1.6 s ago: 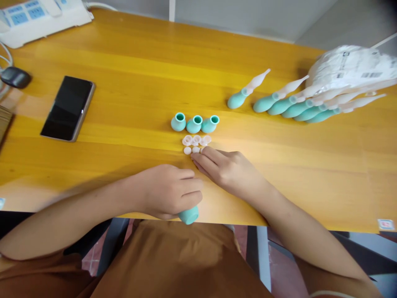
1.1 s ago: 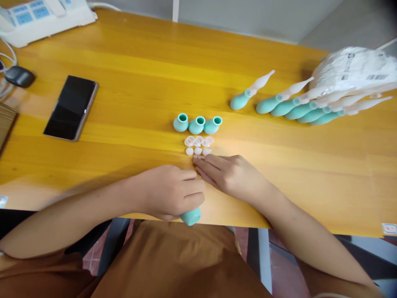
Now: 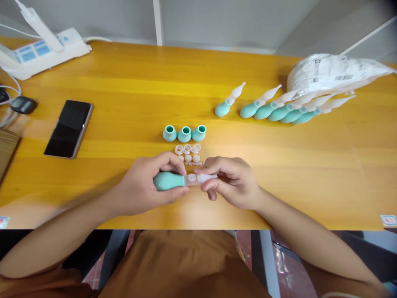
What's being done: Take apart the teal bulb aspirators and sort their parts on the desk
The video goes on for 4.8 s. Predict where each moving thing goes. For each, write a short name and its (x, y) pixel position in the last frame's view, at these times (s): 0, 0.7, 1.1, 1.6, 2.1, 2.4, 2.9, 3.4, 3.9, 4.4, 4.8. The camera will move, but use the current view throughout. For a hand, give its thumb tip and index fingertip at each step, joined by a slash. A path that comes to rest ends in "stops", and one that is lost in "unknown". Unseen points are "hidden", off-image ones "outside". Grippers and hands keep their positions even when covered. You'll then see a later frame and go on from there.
teal rubber bulb: (166, 180) (168, 191) (169, 190) (170, 191) (179, 203) (178, 199) (176, 194) (179, 196) (179, 195) (177, 191) (177, 192)
clear plastic chamber: (192, 179) (183, 194) (183, 193) (184, 193) (190, 204) (192, 206) (188, 197) (190, 198) (190, 197) (188, 194) (188, 193)
white silicone nozzle: (206, 177) (193, 184) (190, 183) (193, 184) (196, 195) (197, 197) (193, 187) (193, 190) (192, 189) (193, 184) (195, 182)
tiny clear valve cap: hidden hidden hidden hidden hidden hidden (217, 171) (213, 164) stops
left hand: (186, 188)/(184, 176) (191, 196)/(187, 186) (192, 194)/(194, 183) (193, 193)/(196, 185) (191, 201)/(200, 196) (189, 202)/(197, 196) (194, 198)/(194, 184) (195, 199)/(193, 187) (193, 197)/(193, 186) (194, 193)/(192, 185) (194, 192)/(191, 187)
right hand: (201, 190)/(199, 179) (193, 195)/(189, 182) (197, 190)/(193, 182) (200, 189)/(195, 186) (200, 192)/(203, 196) (198, 195)/(206, 201) (219, 171)/(220, 174) (221, 162)/(218, 168) (220, 164)/(217, 167) (218, 163)/(216, 165) (198, 194)/(194, 182)

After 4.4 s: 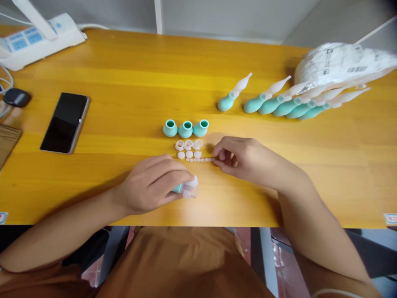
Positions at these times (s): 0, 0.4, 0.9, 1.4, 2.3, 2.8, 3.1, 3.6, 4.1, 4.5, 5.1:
teal rubber bulb: (177, 189) (177, 190) (179, 193) (179, 194) (178, 177) (179, 183) (178, 183) (153, 137) (150, 126) (153, 130) (154, 130)
clear plastic chamber: (189, 191) (189, 191) (190, 195) (190, 195) (194, 178) (202, 180) (208, 181) (233, 132) (211, 142) (209, 142) (206, 145)
white silicone nozzle: (194, 181) (196, 179) (207, 163) (207, 152) (205, 155) stops
left hand: (194, 191)/(192, 182) (195, 190)/(191, 184) (194, 194)/(193, 185) (196, 193)/(190, 187) (186, 178)/(189, 175) (189, 184)/(190, 178) (194, 195)/(189, 186) (170, 144)/(160, 130) (153, 128)/(154, 121) (152, 134)/(157, 126) (153, 135)/(157, 126)
right hand: (220, 160)/(217, 162) (199, 192)/(195, 179) (210, 168)/(203, 166) (211, 154)/(206, 154) (213, 150)/(203, 152) (197, 191)/(192, 179) (202, 197)/(199, 184) (222, 139)/(221, 136) (210, 147)/(202, 143) (210, 147)/(204, 139) (210, 149)/(203, 139)

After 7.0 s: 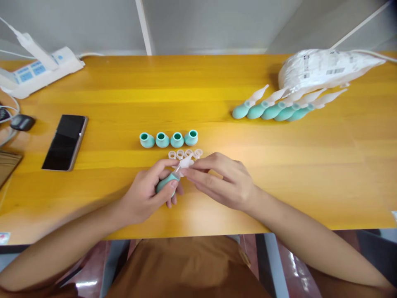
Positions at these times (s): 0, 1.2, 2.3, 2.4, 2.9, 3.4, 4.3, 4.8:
teal rubber bulb: (167, 184) (170, 191) (173, 210) (173, 210) (173, 209) (173, 197) (167, 197) (158, 196)
clear plastic chamber: (179, 172) (183, 179) (187, 209) (187, 209) (187, 208) (192, 194) (180, 189) (167, 200)
white silicone nozzle: (186, 162) (188, 170) (195, 207) (195, 207) (194, 206) (201, 191) (202, 182) (181, 188)
left hand: (178, 182)/(180, 169) (182, 183)/(189, 176) (178, 216)/(186, 214) (178, 216)/(186, 215) (177, 215)/(186, 213) (186, 202)/(188, 194) (181, 203)/(182, 197) (184, 194)/(183, 186)
right hand: (195, 177)/(183, 172) (189, 180)/(186, 180) (220, 164)/(217, 170) (220, 165)/(216, 170) (219, 167)/(218, 171) (216, 166)/(213, 167) (204, 194)/(199, 180) (184, 196)/(181, 186)

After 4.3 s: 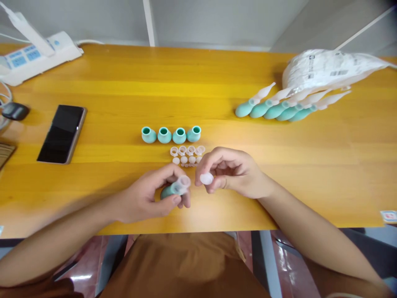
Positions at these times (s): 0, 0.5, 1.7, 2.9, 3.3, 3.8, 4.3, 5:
teal rubber bulb: (169, 192) (160, 191) (163, 192) (167, 191) (168, 193) (168, 191) (167, 194) (164, 191)
clear plastic chamber: (182, 185) (167, 196) (173, 192) (177, 187) (179, 190) (180, 189) (177, 198) (175, 197)
white silicone nozzle: (207, 178) (184, 184) (186, 188) (189, 191) (190, 193) (190, 191) (187, 189) (216, 149)
left hand: (183, 199)/(185, 192) (187, 190)/(186, 182) (188, 193)/(189, 185) (190, 195)/(187, 189) (189, 195)/(188, 190) (190, 194)/(188, 188) (190, 196)/(187, 193) (187, 191)/(186, 189)
right hand: (209, 190)/(204, 176) (187, 192)/(184, 182) (193, 191)/(192, 190) (234, 163)/(233, 167) (228, 167)/(226, 170) (225, 161)/(223, 165) (189, 205)/(193, 188) (216, 151)/(213, 150)

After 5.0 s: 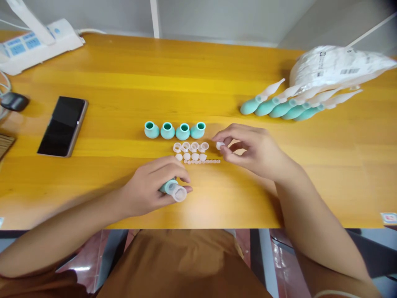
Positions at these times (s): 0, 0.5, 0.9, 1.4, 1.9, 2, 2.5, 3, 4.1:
teal rubber bulb: (167, 187) (168, 188) (168, 186) (173, 179) (179, 184) (180, 189) (184, 216) (132, 144) (131, 123)
clear plastic chamber: (178, 193) (179, 194) (180, 191) (187, 182) (205, 185) (207, 193) (212, 218) (243, 130) (214, 147)
white silicone nozzle: (220, 146) (211, 155) stops
left hand: (189, 188)/(188, 185) (191, 189)/(186, 188) (190, 187)/(187, 185) (179, 184)/(185, 172) (192, 195)/(190, 181) (193, 195)/(190, 187) (196, 227)/(183, 211) (148, 151)/(136, 135) (133, 124)/(131, 118)
right hand: (220, 148)/(217, 147) (215, 154)/(210, 158) (213, 157)/(210, 160) (215, 165)/(212, 155) (197, 199)/(198, 188) (195, 204)/(200, 194) (202, 243)/(206, 223) (226, 141)/(229, 133) (214, 148)/(208, 147)

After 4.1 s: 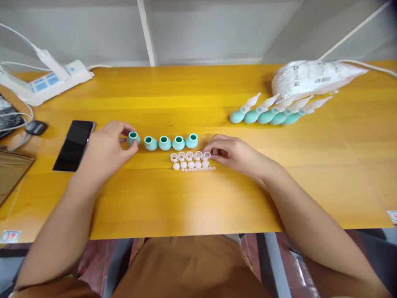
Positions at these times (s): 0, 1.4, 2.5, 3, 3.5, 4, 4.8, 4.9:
teal bulb aspirator with nozzle: (238, 116) (239, 116) (169, 186) (170, 186) (174, 189) stops
left hand: (135, 140)/(133, 135) (156, 174)/(165, 175) (177, 183)/(183, 176) (178, 183)/(183, 176) (178, 187)/(186, 180) stops
right hand: (209, 156)/(203, 155) (253, 115)/(261, 104) (192, 180)/(188, 177) (192, 180)/(190, 178) (193, 180)/(194, 181) (195, 181)/(198, 182) (221, 171)/(223, 177) (220, 170)/(222, 176)

